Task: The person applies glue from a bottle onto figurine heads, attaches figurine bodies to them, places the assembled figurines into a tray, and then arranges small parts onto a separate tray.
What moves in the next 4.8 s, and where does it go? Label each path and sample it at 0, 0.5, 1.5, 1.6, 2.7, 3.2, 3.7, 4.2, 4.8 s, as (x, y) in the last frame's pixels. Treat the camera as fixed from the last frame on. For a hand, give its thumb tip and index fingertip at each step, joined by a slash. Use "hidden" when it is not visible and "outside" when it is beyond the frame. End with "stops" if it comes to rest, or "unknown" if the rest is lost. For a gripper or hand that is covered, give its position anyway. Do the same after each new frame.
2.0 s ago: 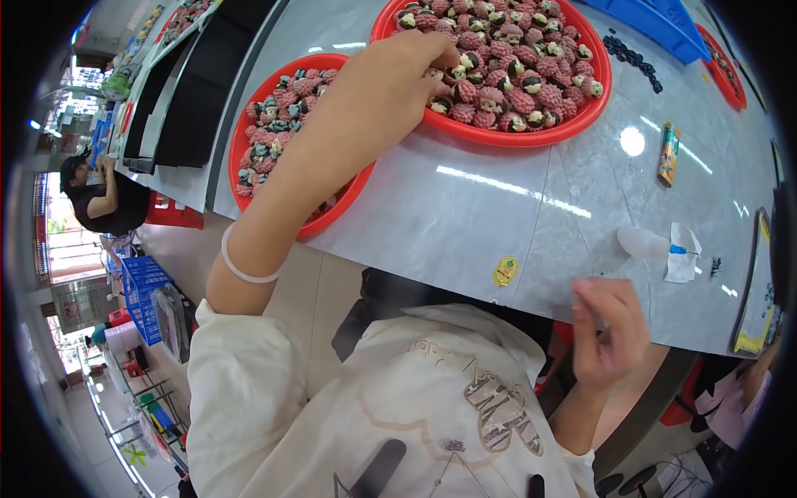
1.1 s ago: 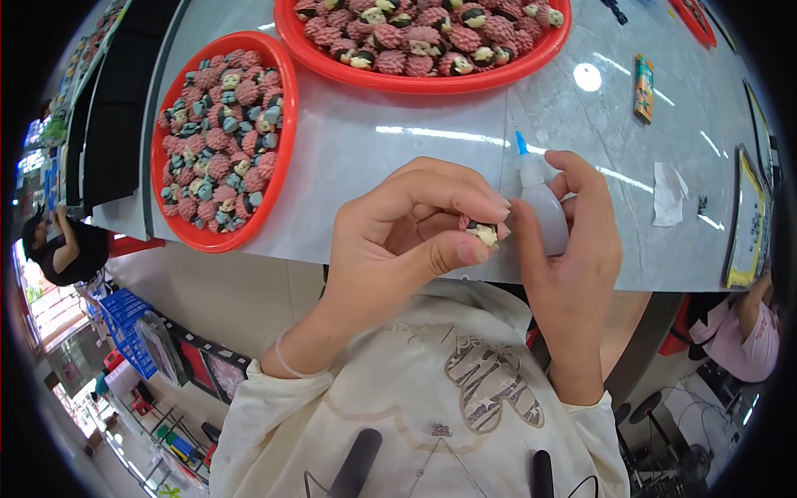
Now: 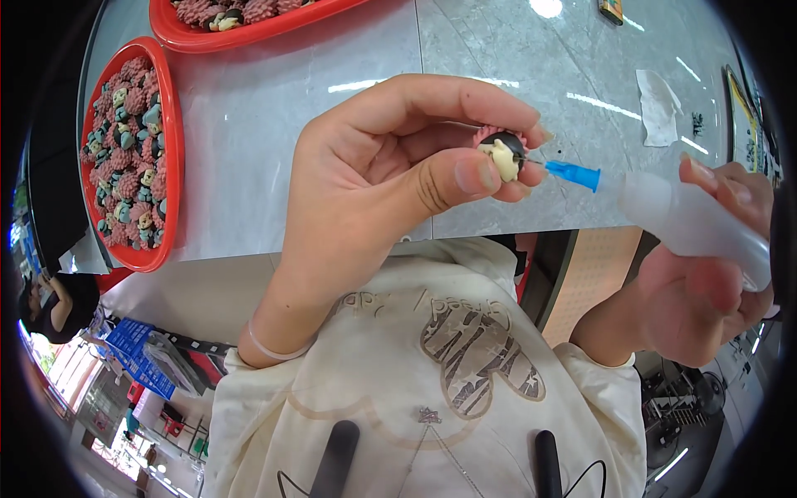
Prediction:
glue bottle with blue needle tip: (682, 219) (716, 204) (629, 85) stops
pink-haired figurine head: (502, 153) (496, 147) (495, 166) (498, 162) (515, 175) (513, 182) (514, 173) hidden hidden
blue-grey figurine body: hidden hidden (709, 138) (710, 138) (565, 193) (549, 193) (548, 204) (108, 141) hidden
left hand: (512, 167)/(503, 101) (507, 158)/(504, 101) (495, 173)/(489, 122) (493, 175)/(490, 122) (528, 191)/(497, 112) (515, 210)/(498, 143) (539, 231)/(511, 126) (97, 164)/(83, 137) outside
right hand: (717, 262)/(715, 159) (733, 277)/(734, 170) (705, 143)/(712, 133) (712, 149)/(720, 135) (554, 233)/(596, 184) (544, 200)/(564, 184) (529, 232)/(584, 183) (572, 278)/(606, 213) (637, 184)/(646, 179)

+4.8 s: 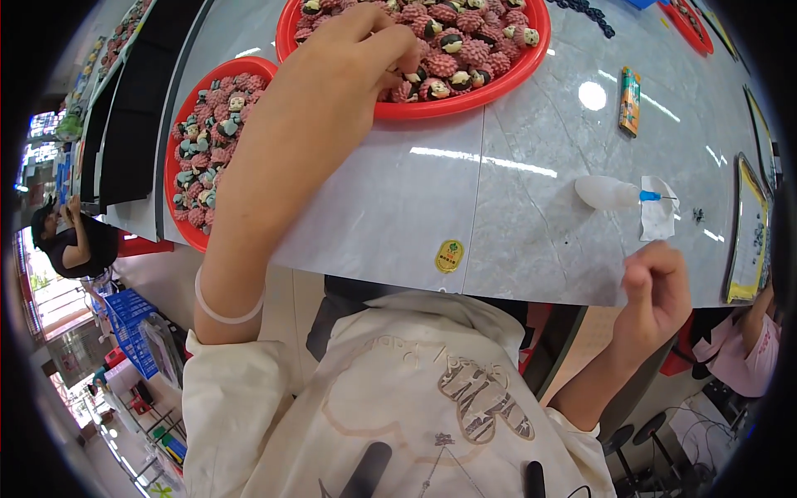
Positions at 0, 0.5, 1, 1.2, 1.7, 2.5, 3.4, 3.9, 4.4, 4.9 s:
glue bottle with blue needle tip: (608, 193) (607, 236) (637, 253) (632, 251) (625, 294) (584, 189) stops
pink-haired figurine head: hidden (499, 235) (504, 231) (507, 231) (504, 232) (491, 237) (509, 238) (515, 244) stops
blue-grey figurine body: hidden hidden hidden hidden hidden hidden (656, 276) (543, 255) (534, 256) (536, 259)
left hand: (400, 77)/(416, 60) (508, 263)/(508, 222) (504, 241)/(509, 196) (511, 237)/(514, 199) (506, 240)/(510, 204) (490, 241)/(488, 212) (510, 240)/(511, 198) (515, 250)/(513, 207) (507, 278)/(509, 227) (514, 265)/(515, 216)
right hand: (627, 267)/(637, 265) (608, 255)/(609, 209) (666, 305)/(656, 221) (654, 281)/(657, 209) (644, 325)/(673, 256) (602, 210)/(622, 186) (666, 300)/(661, 254) (535, 292)/(566, 244) (520, 276)/(547, 251) (526, 284)/(551, 255)

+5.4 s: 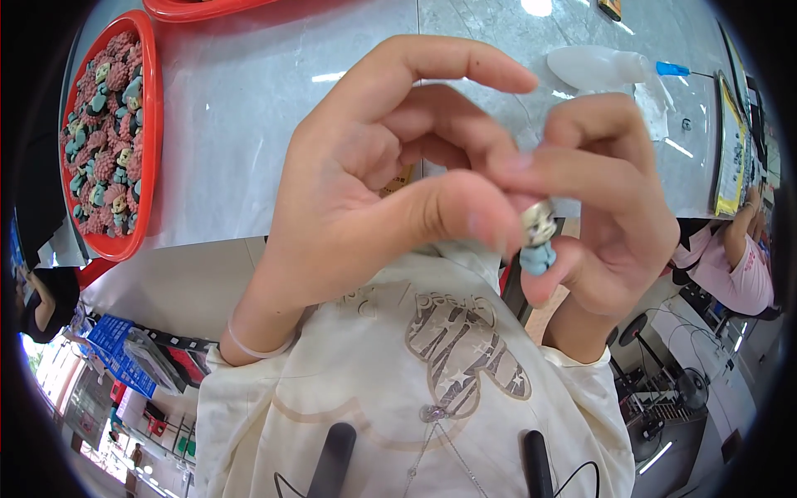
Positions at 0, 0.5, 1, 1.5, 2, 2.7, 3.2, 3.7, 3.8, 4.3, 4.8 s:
pink-haired figurine head: (536, 219) (559, 164) (552, 164) (560, 172) (552, 171) (544, 173) (541, 174) (538, 173) (537, 173) (539, 174) (549, 176)
blue-grey figurine body: (537, 258) (529, 188) (518, 192) (523, 180) (517, 187) (515, 195) (516, 193) hidden hidden hidden (517, 201)
left hand: (545, 221)/(498, 78) (525, 146)/(520, 112) (529, 150)/(527, 128) (530, 215)/(512, 168) (530, 234)/(506, 182) (470, 196)/(492, 165) (474, 196)/(489, 173) (483, 195)/(486, 174) (481, 192)/(486, 175) (478, 192)/(483, 176) (499, 207)/(501, 176)
right hand: (527, 317)/(517, 162) (502, 209)/(585, 124) (488, 208)/(586, 127) (503, 202)/(596, 126) (524, 236)/(575, 142) (519, 225)/(572, 133) (516, 231)/(565, 136) unknown

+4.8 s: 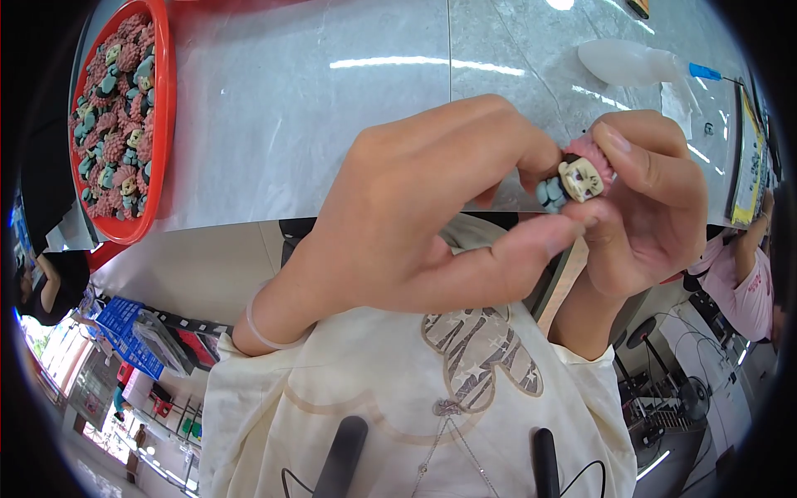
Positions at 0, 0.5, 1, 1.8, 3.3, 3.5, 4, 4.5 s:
glue bottle with blue needle tip: (628, 62) (628, 62) (628, 62) (628, 62) (620, 77) (675, 113) (721, 166) (714, 218)
pink-haired figurine head: hidden hidden hidden hidden (478, 39) (533, 106) (537, 105) (538, 111)
left hand: (532, 199)/(534, 167) (550, 248)/(525, 176) (554, 231)/(524, 172) (110, 116)/(100, 90) (508, 97)/(515, 42) (535, 141)/(536, 77) (557, 119)/(532, 54) (561, 121)/(540, 70)
right hand: (565, 227)/(611, 133) (583, 235)/(603, 149) (581, 226)/(604, 150) (565, 205)/(592, 157) (618, 89)/(623, 46) (691, 137)/(676, 71) (760, 239)/(729, 119) (738, 304)/(749, 185)

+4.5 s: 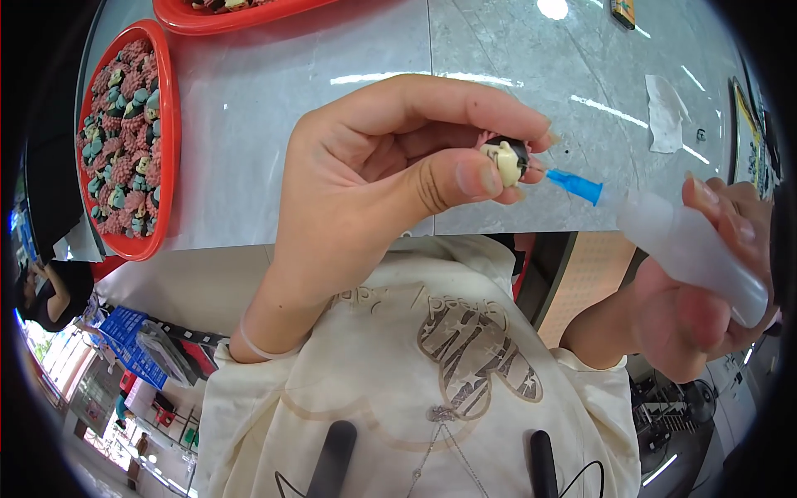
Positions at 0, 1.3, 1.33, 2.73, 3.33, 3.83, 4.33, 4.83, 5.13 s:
glue bottle with blue needle tip: (685, 245) (690, 178) (693, 187) (702, 164) (603, 97) stops
pink-haired figurine head: (504, 159) (518, 158) (516, 159) (514, 150) (498, 165) (512, 177) (523, 181) (520, 188) (512, 195)
blue-grey figurine body: hidden hidden hidden hidden (701, 138) (706, 226) (567, 199) (548, 196) (538, 202)
left hand: (517, 176)/(513, 112) (529, 169)/(505, 109) (528, 170)/(505, 109) (524, 164)/(506, 109) (494, 180)/(483, 123) (522, 193)/(500, 117) (530, 204)/(506, 115) (513, 214)/(507, 143) (506, 220)/(501, 156)
right hand: (713, 325)/(728, 209) (679, 217)/(692, 133) (686, 237)/(697, 143) (706, 220)/(716, 163) (700, 143)/(706, 136) (719, 243)/(711, 191) (574, 234)/(601, 184) (541, 215)/(579, 188) (536, 214)/(564, 192)

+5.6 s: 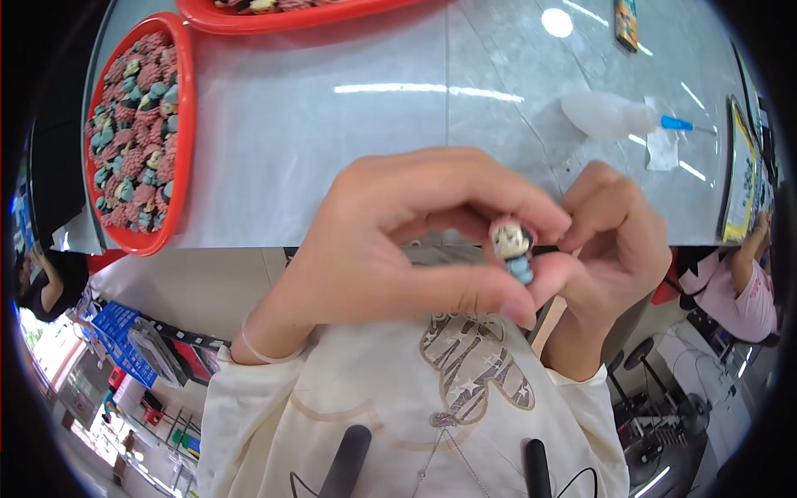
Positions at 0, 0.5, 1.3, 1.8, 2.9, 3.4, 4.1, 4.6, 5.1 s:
pink-haired figurine head: (509, 237) (297, 183) (212, 149) hidden hidden hidden hidden hidden hidden
blue-grey figurine body: (519, 268) (310, 210) (215, 176) hidden hidden hidden hidden hidden hidden
left hand: (517, 315)/(534, 192) (312, 193)/(269, 94) (239, 174)/(186, 116) (119, 148)/(101, 130) (94, 192)/(100, 190) (143, 138)/(124, 84) (138, 132)/(123, 89) (140, 119)/(131, 71) (142, 92)/(138, 51)
right hand: (515, 308)/(575, 236) (525, 251)/(566, 207) (542, 202)/(563, 201) (541, 195)/(561, 200) (550, 180)/(565, 200) (610, 229)/(621, 239) (723, 208)/(731, 205) (748, 182)/(748, 194) (750, 152)/(750, 154)

